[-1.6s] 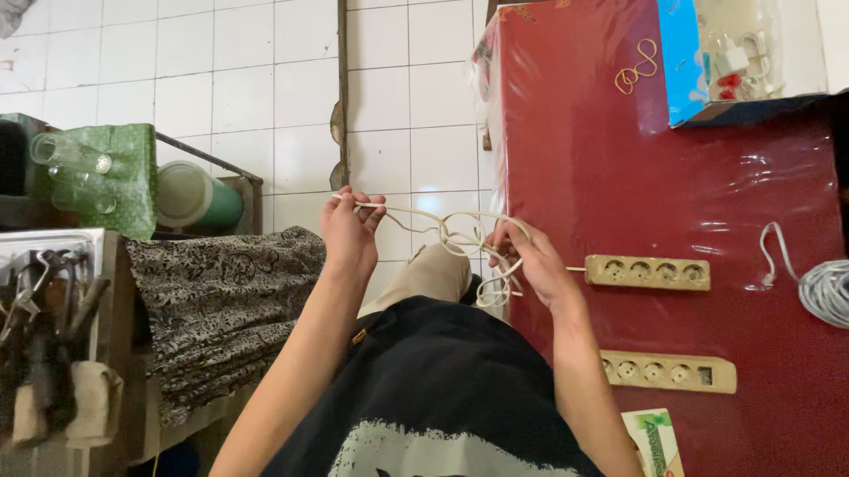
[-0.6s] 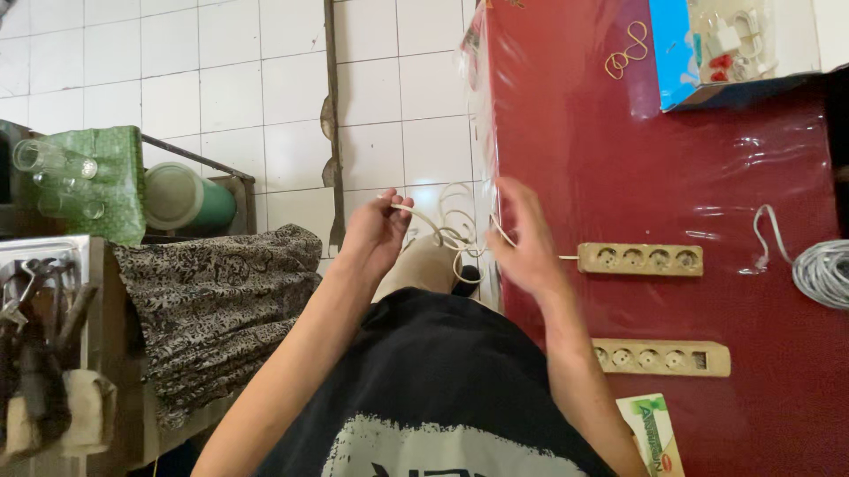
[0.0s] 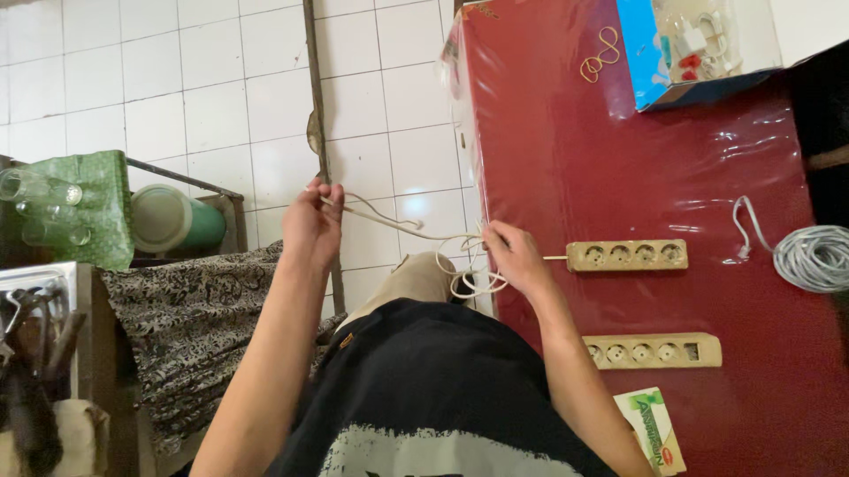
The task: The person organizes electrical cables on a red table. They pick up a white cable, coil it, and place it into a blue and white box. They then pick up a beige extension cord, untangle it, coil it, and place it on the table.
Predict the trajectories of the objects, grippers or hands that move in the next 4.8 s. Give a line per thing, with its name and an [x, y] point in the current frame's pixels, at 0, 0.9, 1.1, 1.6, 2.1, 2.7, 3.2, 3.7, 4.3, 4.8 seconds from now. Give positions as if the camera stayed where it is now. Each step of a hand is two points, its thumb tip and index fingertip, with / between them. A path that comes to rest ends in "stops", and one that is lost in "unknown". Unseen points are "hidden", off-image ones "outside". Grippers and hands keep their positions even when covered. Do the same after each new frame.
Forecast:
beige extension cord with white plug: [464, 245] [415, 234] [446, 228] [467, 225] [403, 217] [373, 221] [359, 210] [336, 220] [339, 230] [417, 269]
left hand: [311, 186]/[320, 180] [339, 207]/[348, 202] [302, 204]/[300, 197] [320, 188]/[318, 180] [384, 217]/[391, 225] [284, 227]/[289, 225] [315, 211]/[323, 208] [305, 215]/[316, 185] [301, 169]/[307, 174] [379, 286]/[385, 293]
right hand: [479, 233]/[480, 238] [475, 235]/[460, 217] [540, 239]/[530, 227] [577, 239]/[586, 213] [382, 228]/[378, 207] [425, 215]/[433, 212] [384, 208]/[394, 222] [347, 223]/[361, 226] [366, 276]/[367, 301] [479, 270]/[439, 260]

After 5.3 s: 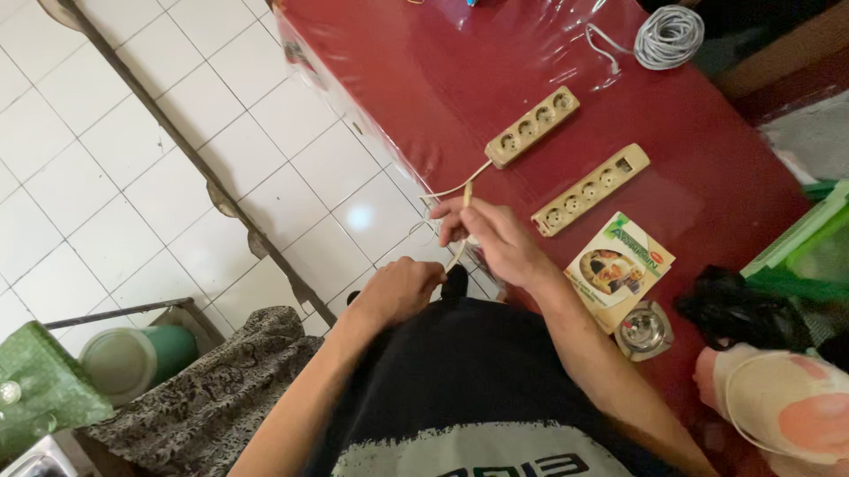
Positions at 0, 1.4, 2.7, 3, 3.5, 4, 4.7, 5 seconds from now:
beige extension cord with white plug: [459, 245] [474, 235] [327, 237] [320, 219] [291, 227] [275, 225] [281, 227] [303, 229]
left hand: [437, 278]/[441, 283] [459, 201]/[455, 207] [312, 236]/[335, 239] [305, 220]/[329, 240] [279, 209]/[300, 232] [256, 205]/[273, 218] [270, 220]/[277, 213] [283, 222]/[296, 218]
right hand: [464, 209]/[436, 215] [470, 186]/[477, 217] [333, 225]/[334, 235] [317, 211]/[322, 215] [282, 209]/[291, 208] [266, 216]/[279, 214] [286, 213]/[297, 211] [310, 222]/[310, 222]

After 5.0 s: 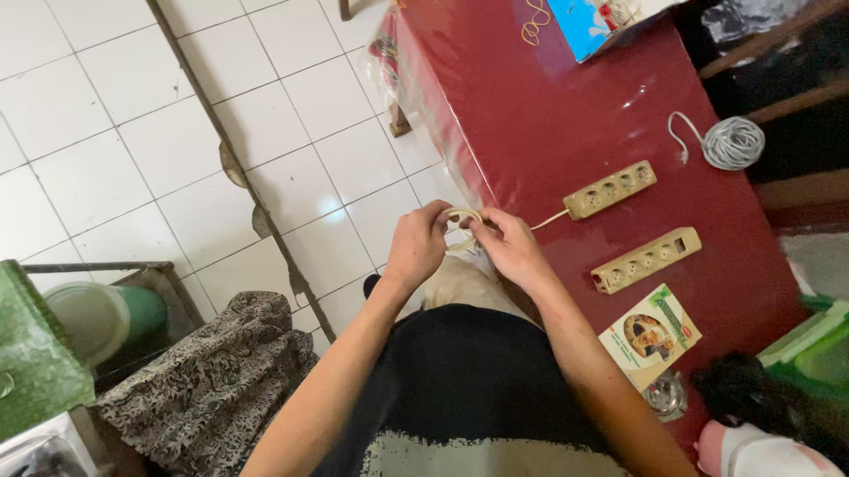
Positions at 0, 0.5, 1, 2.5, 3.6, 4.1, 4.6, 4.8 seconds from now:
beige extension cord with white plug: [459, 228] [474, 210] [446, 176] [422, 84] [435, 96] [438, 91] [443, 146] [450, 172]
left hand: [444, 217]/[453, 216] [463, 196]/[460, 174] [437, 159]/[432, 157] [409, 98]/[427, 105] [424, 57]/[423, 87] [427, 72]/[439, 75] [429, 144]/[434, 140] [439, 171]/[439, 164]
right hand: [470, 223]/[463, 223] [482, 191]/[478, 209] [466, 147]/[469, 166] [445, 61]/[441, 87] [438, 69]/[428, 84] [452, 68]/[439, 85] [451, 126]/[472, 99] [444, 173]/[436, 155]

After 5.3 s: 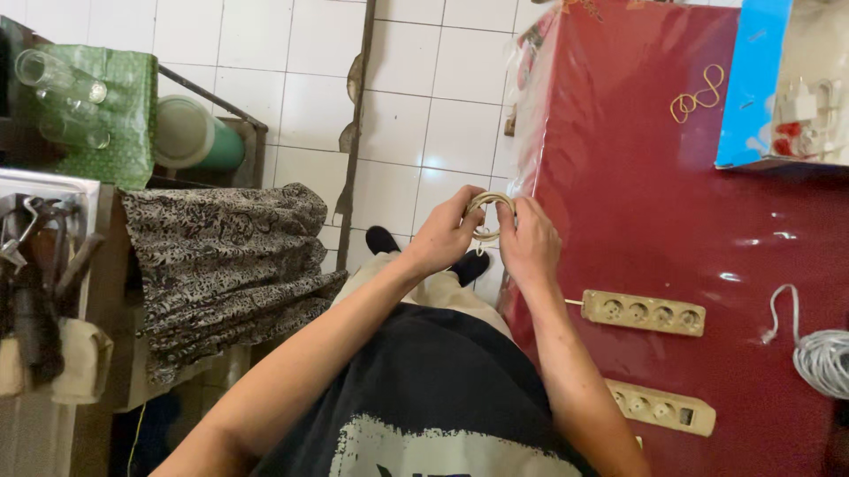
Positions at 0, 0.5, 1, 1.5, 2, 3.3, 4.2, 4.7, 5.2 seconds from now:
beige extension cord with white plug: [490, 216] [504, 237] [462, 293] [434, 309] [430, 295] [421, 258] [500, 201] [559, 230] [598, 212]
left hand: [479, 209]/[484, 200] [491, 229]/[500, 217] [454, 279]/[456, 270] [419, 297]/[426, 292] [423, 286]/[424, 272] [402, 252]/[410, 241] [491, 191]/[494, 184] [561, 220]/[574, 198] [587, 204]/[593, 204]
right hand: [501, 203]/[511, 215] [518, 223]/[503, 236] [494, 275]/[479, 293] [454, 290]/[444, 310] [455, 268]/[446, 282] [430, 272]/[450, 245] [517, 192]/[524, 187] [568, 211]/[546, 223] [641, 206]/[608, 215]

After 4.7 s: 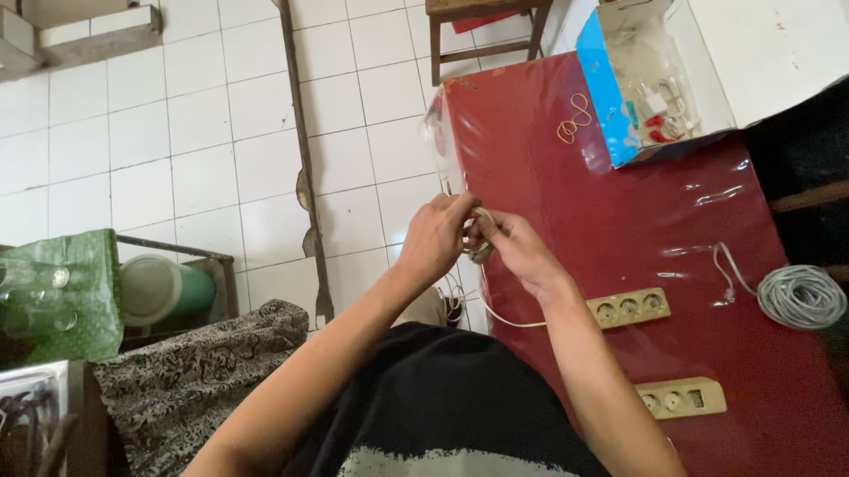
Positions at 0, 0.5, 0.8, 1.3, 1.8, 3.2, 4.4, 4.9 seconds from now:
beige extension cord with white plug: [475, 233] [502, 209] [492, 230] [476, 215] [449, 239] [379, 340] [393, 359] [397, 361]
left hand: [471, 224]/[474, 202] [490, 205]/[496, 204] [485, 223]/[487, 208] [470, 211]/[475, 218] [435, 235]/[436, 233] [357, 336]/[366, 329] [366, 373]/[367, 375] [382, 364]/[394, 353]
right hand: [477, 216]/[466, 232] [531, 192]/[512, 209] [492, 215]/[488, 229] [506, 193]/[491, 219] [453, 207]/[445, 231] [372, 314]/[375, 329] [393, 323]/[403, 343] [405, 339]/[406, 362]

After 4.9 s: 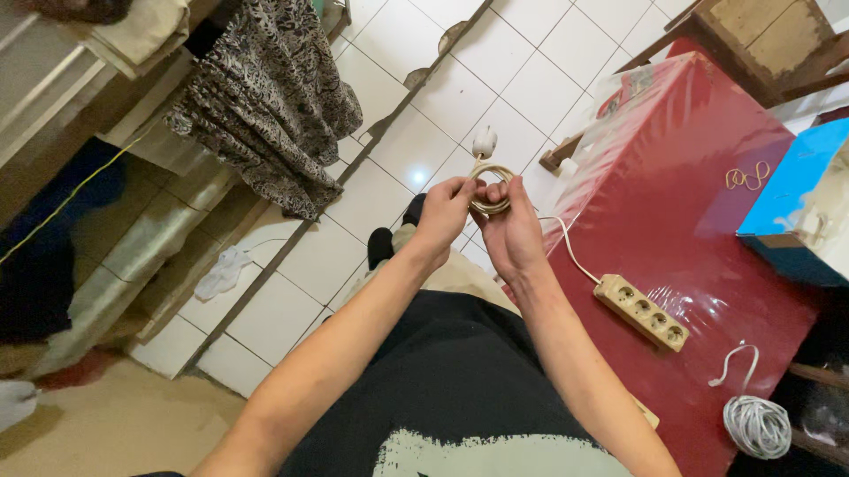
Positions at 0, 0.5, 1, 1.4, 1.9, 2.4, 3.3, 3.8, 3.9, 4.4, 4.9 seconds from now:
beige extension cord with white plug: [490, 189] [465, 198] [463, 224] [467, 221] [467, 242] [471, 208] [483, 205] [471, 206] [465, 213] [456, 222] [459, 205]
left hand: [473, 180]/[485, 186] [458, 188]/[463, 187] [462, 212]/[464, 210] [465, 197]/[458, 198] [467, 214]/[463, 213] [461, 194]/[468, 194] [462, 202]/[472, 207] [457, 198]/[463, 215] [454, 202]/[455, 217] [458, 205]/[455, 210] [445, 203]/[447, 198]
right hand: [523, 178]/[503, 193] [484, 203]/[484, 198] [466, 218]/[467, 217] [487, 198]/[469, 212] [477, 201]/[472, 233] [504, 184]/[485, 209] [521, 179]/[499, 197] [503, 183]/[479, 205] [489, 189]/[471, 212] [469, 191]/[471, 192] [485, 179]/[483, 175]

